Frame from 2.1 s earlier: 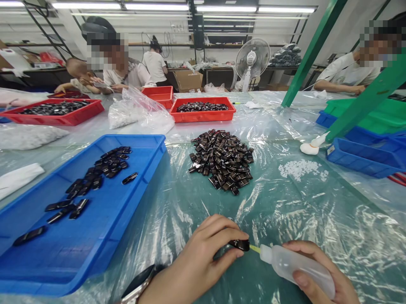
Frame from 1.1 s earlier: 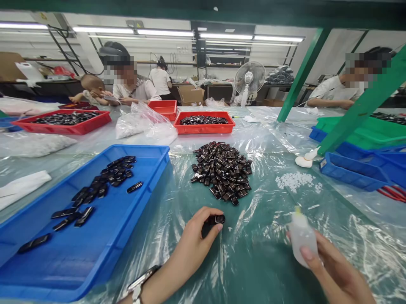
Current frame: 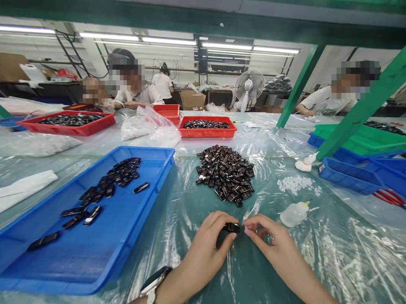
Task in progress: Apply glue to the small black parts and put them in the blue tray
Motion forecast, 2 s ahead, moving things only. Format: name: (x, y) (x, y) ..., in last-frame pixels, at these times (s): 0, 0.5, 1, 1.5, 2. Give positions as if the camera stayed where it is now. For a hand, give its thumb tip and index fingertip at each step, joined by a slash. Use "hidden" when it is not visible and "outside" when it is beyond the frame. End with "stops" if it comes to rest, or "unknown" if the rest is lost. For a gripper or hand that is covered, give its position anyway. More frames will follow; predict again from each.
small black plastic part: (232, 227) (239, 236) (248, 252) hidden hidden
left hand: (232, 231)/(239, 225) (239, 240)/(250, 236) (246, 257)/(264, 249) (187, 197)/(189, 180) (203, 190)/(205, 184)
right hand: (247, 228)/(243, 230) (250, 235)/(250, 242) (253, 251)/(245, 240) unknown

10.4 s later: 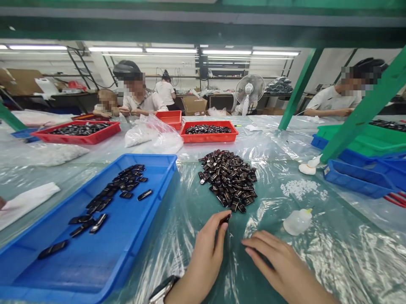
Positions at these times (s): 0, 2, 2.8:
translucent glue bottle with yellow nozzle: (297, 222) (297, 222) (301, 230)
left hand: (227, 222)/(233, 213) (203, 202)/(207, 188) (210, 208)/(213, 208)
right hand: (251, 246)/(241, 248) (300, 226)/(307, 202) (295, 239)/(294, 223)

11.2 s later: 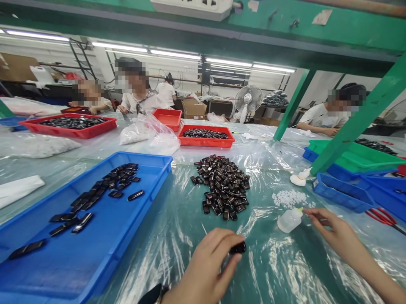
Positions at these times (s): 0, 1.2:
small black plastic part: (237, 248) (245, 260)
left hand: (239, 255)/(249, 242) (241, 265)/(255, 255)
right hand: (306, 212)/(305, 212) (315, 256)/(305, 254)

